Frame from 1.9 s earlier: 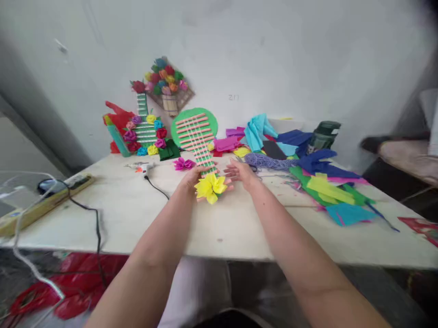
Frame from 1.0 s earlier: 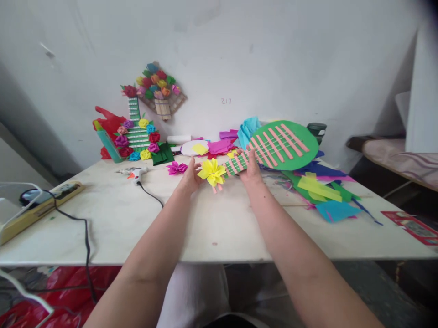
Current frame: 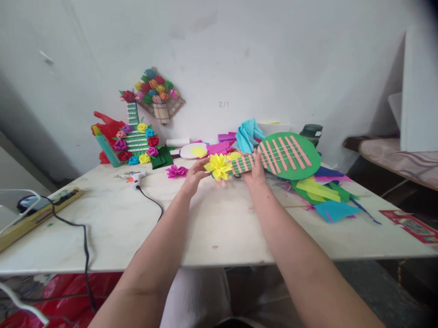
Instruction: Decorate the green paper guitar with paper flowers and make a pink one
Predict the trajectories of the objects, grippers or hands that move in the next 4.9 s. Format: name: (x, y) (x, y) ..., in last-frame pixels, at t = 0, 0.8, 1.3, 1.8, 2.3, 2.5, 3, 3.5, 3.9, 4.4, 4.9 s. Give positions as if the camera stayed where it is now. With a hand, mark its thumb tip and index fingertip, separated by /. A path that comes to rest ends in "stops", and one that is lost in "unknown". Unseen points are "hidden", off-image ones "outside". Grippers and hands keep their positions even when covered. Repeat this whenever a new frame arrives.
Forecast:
green paper guitar with yellow flower: (274, 159) (268, 155) (268, 154) (266, 152) (265, 152) (266, 152) (263, 150) (266, 151) (268, 153) (275, 158) (276, 160)
left hand: (206, 175)/(210, 159) (207, 168)/(208, 166) (207, 170)/(206, 169) (209, 175)/(208, 172) (211, 177)/(212, 172) (211, 175)/(211, 172) (212, 182)/(212, 176) (217, 182)/(214, 178) (217, 178)/(215, 165) (217, 177)/(208, 154) (224, 181)/(217, 165)
right hand: (260, 151)/(254, 149) (258, 150)/(250, 151) (257, 150)/(250, 150) (255, 151)/(247, 150) (254, 151)/(246, 150) (253, 150)/(246, 150) (250, 151)/(244, 150) (252, 150)/(245, 151) (254, 150)/(247, 151) (260, 151)/(254, 150) (262, 151)/(255, 152)

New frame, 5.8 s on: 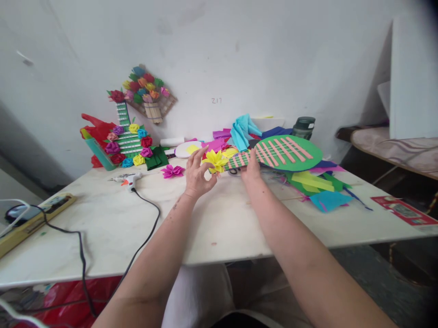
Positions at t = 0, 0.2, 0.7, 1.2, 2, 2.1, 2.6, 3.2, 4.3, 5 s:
left hand: (215, 174)/(214, 170) (216, 176)/(215, 172) (213, 174)/(214, 174) (208, 171)/(208, 171) (215, 178)/(212, 170) (215, 178)/(212, 171) (214, 172)/(211, 173) (207, 168)/(205, 171) (213, 178)/(216, 177) (216, 176)/(217, 178)

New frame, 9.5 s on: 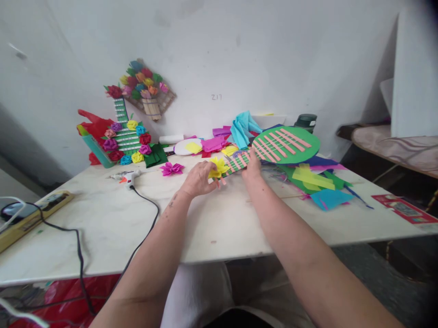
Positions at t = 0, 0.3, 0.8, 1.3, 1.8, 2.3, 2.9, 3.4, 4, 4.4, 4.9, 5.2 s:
green paper guitar with yellow flower: (270, 150) (268, 150) (259, 148) (250, 148) (265, 150) (267, 152) (266, 151) stops
left hand: (215, 180)/(216, 171) (211, 171)/(211, 164) (200, 162)/(202, 160) (202, 162)/(212, 170) (208, 167)/(203, 169) (214, 178)/(211, 167) (210, 174)/(210, 170) (209, 173)/(210, 171) (209, 176)/(211, 175) (211, 177)/(214, 176) (212, 177)/(215, 177) (213, 179)/(215, 176)
right hand: (252, 147)/(248, 148) (250, 147)/(248, 147) (245, 146)/(241, 147) (236, 149)/(233, 149) (245, 146)/(243, 149) stops

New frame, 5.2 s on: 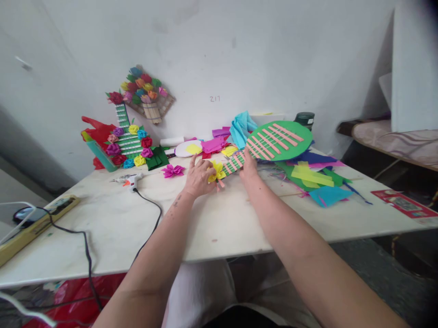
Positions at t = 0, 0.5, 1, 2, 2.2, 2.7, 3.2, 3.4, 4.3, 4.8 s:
green paper guitar with yellow flower: (264, 149) (265, 147) (241, 144) (210, 143) (196, 141) (182, 144) (181, 143) (183, 143) (177, 148) (177, 147)
left hand: (214, 180)/(215, 176) (206, 166)/(207, 165) (205, 166)/(205, 167) (203, 159)/(216, 163) (192, 158)/(207, 161) (182, 161)/(200, 163) (182, 160)/(200, 163) (183, 160)/(199, 162) (179, 160)/(194, 161) (179, 161)/(196, 162)
right hand: (245, 146)/(244, 149) (246, 146)/(245, 150) (229, 150)/(227, 153) (221, 151)/(215, 161) (224, 151)/(223, 161) (218, 162)/(216, 165) (208, 173)/(208, 176) (207, 179)/(207, 180) (208, 179)/(206, 180) (206, 186)/(202, 181)

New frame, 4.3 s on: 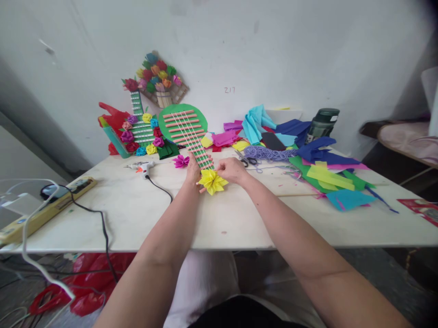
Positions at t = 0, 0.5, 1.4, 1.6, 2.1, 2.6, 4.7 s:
green paper guitar with yellow flower: (190, 138) (190, 137) (190, 137) (188, 137) (187, 137) (184, 135) (180, 132)
right hand: (219, 172)/(217, 173) (217, 179)/(213, 173) (214, 180)/(217, 178) (213, 180)/(216, 178) (214, 179)/(214, 177) (216, 176)/(217, 176) (213, 176)/(217, 156)

